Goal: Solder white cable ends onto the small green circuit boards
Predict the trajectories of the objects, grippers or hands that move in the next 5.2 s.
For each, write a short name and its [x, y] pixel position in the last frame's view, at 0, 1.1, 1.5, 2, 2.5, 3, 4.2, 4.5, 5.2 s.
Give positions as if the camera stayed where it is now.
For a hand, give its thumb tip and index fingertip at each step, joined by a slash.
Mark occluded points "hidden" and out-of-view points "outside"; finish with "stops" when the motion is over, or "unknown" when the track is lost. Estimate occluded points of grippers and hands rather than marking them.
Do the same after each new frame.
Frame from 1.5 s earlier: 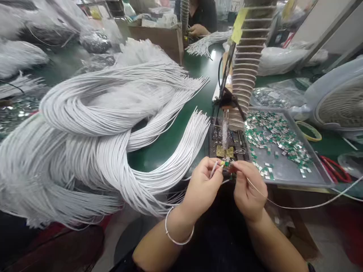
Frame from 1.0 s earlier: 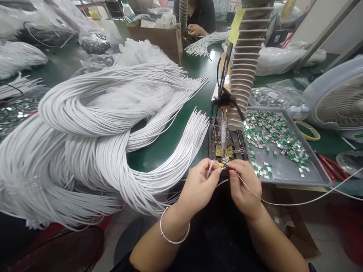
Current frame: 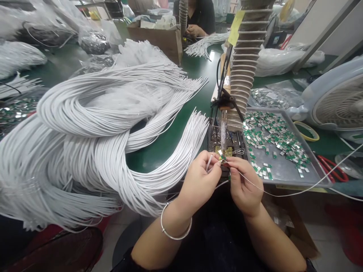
thin silver solder wire: [292, 194] [300, 205] [318, 193] [318, 179] [305, 202] [295, 210] [297, 235] [294, 213] [294, 202]
small bunch of white cables: [208, 165] [208, 179] [209, 187] [212, 185] [212, 179] [212, 176] [213, 172] [213, 172] [214, 168]
small green circuit board: [222, 156] [223, 169] [230, 178] [230, 178] [230, 178] hidden hidden hidden hidden
small green circuit board: hidden hidden hidden hidden [246, 160] [227, 167] [224, 164] [224, 163] [226, 159]
left hand: [221, 163]/[218, 165] [219, 172]/[218, 179] [219, 180]/[225, 187] [222, 177]/[221, 182] [222, 170]/[219, 175] [222, 165]/[220, 173] [222, 168]/[218, 173] [222, 165]/[218, 171] [223, 163]/[220, 167]
right hand: [231, 170]/[226, 165] [240, 176]/[232, 171] [260, 158]/[254, 153] [251, 155]/[248, 153] [252, 162]/[248, 165] [233, 171]/[230, 168] [241, 178]/[239, 163] [237, 178]/[232, 170] [233, 171]/[227, 166]

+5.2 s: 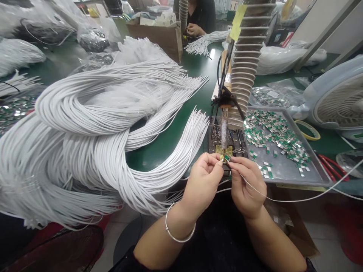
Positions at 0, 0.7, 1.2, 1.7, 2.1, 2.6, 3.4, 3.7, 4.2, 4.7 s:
thin silver solder wire: [295, 201] [295, 202] [296, 200] [295, 186] [294, 188] [294, 198] [297, 185] [297, 186] [297, 187] [300, 189]
right hand: [234, 170]/[228, 165] [233, 171]/[227, 165] [237, 168]/[230, 162] [229, 164]/[225, 161] [230, 165]/[226, 162] [232, 166]/[227, 164] [234, 170]/[227, 166] [234, 168]/[227, 163] [232, 168]/[226, 163] [234, 173]/[226, 169]

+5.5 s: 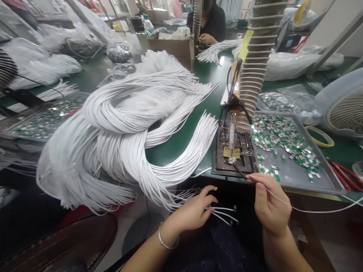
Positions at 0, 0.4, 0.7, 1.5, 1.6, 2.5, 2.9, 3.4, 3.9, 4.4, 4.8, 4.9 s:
thin silver solder wire: [303, 212] [297, 212] [304, 216] [306, 210] [306, 211] [344, 207] [333, 191] [328, 188] [335, 217] [327, 183] [320, 193] [320, 193]
small bunch of white cables: [216, 211] [205, 213] [205, 213] [205, 213] [205, 213] hidden hidden hidden hidden hidden hidden hidden
handful of white cables: hidden hidden [196, 143] [179, 135] [179, 135] [236, 224] [239, 230] [226, 178] [209, 168] [214, 166] stops
left hand: [211, 209]/[219, 204] [206, 183]/[211, 178] [197, 159]/[196, 151] [185, 141]/[182, 140] [187, 141]/[185, 142] [252, 244]/[271, 242] [271, 257]/[284, 264] [235, 184]/[234, 177] [219, 166]/[216, 163] [221, 169]/[219, 164] stops
right hand: [257, 185]/[251, 180] [257, 188]/[253, 184] [260, 190]/[254, 186] [259, 185]/[253, 181] [257, 184]/[252, 180] [266, 190]/[257, 188] [254, 185]/[246, 186] [249, 183]/[240, 180] [276, 172]/[269, 167] [259, 158]/[254, 157] [267, 159]/[259, 155] [267, 160]/[260, 156]

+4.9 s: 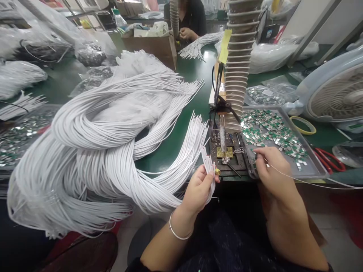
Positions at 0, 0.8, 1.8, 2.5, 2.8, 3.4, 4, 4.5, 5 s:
thin silver solder wire: [309, 183] [297, 184] [299, 185] [304, 183] [297, 193] [295, 193] [293, 198] [292, 201] [298, 180]
small green circuit board: [255, 154] [229, 162] [226, 161] [226, 159] [226, 159] [227, 160] [224, 165] [223, 163] [222, 157]
left hand: [217, 170]/[216, 169] [223, 163]/[220, 165] [227, 163]/[223, 163] [225, 162]/[221, 162] [224, 161]/[222, 161] [223, 162]/[222, 161] [222, 169]/[220, 171] [223, 168]/[222, 171] [221, 162]/[221, 165]
right hand: [260, 156]/[252, 153] [235, 164]/[233, 166] [233, 165]/[229, 163] [235, 170]/[228, 166] stops

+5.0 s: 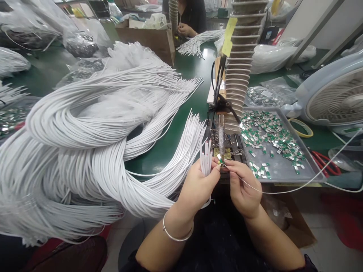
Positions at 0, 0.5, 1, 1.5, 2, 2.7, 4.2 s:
thin silver solder wire: [301, 187] [302, 188] [302, 192] [307, 208] [309, 169] [296, 200] [298, 232]
handful of white cables: [205, 165] [206, 166] [211, 173] [202, 178] [204, 172] [203, 170] [208, 169]
small green circuit board: [220, 159] [221, 159] [224, 168] hidden hidden hidden hidden
small green circuit board: hidden hidden hidden hidden hidden [242, 162] [223, 166]
left hand: [219, 165]/[219, 169] [221, 166]/[220, 169] [224, 174]/[224, 177] [214, 175]/[218, 178] [217, 171]/[211, 171] [213, 165]/[216, 169] [218, 168]/[219, 167]
right hand: [232, 173]/[225, 169] [232, 173]/[224, 169] [233, 177]/[226, 171] [253, 171]/[246, 163] [254, 154]/[250, 154] [243, 165]/[240, 165] [239, 182]/[236, 168]

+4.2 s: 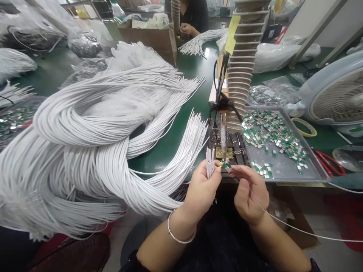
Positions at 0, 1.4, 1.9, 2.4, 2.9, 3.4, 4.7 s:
thin silver solder wire: [301, 230] [298, 198] [296, 197] [298, 203] [299, 206] [300, 190] [302, 199]
handful of white cables: [210, 168] [211, 166] [211, 166] [209, 171] [210, 170] [211, 163] [215, 179]
small green circuit board: [225, 165] [227, 161] [226, 162] [225, 171] [223, 165] [222, 158] [227, 176]
left hand: [220, 167]/[220, 166] [223, 165]/[222, 164] [222, 166]/[221, 165] [218, 171]/[221, 173] [221, 172]/[221, 177] [221, 166]/[220, 169] [223, 180]/[226, 185]
right hand: [241, 181]/[238, 167] [237, 174]/[228, 169] [235, 176]/[228, 171] [232, 175]/[228, 175] [235, 175]/[228, 166] [234, 173]/[226, 167] [237, 181]/[229, 176]

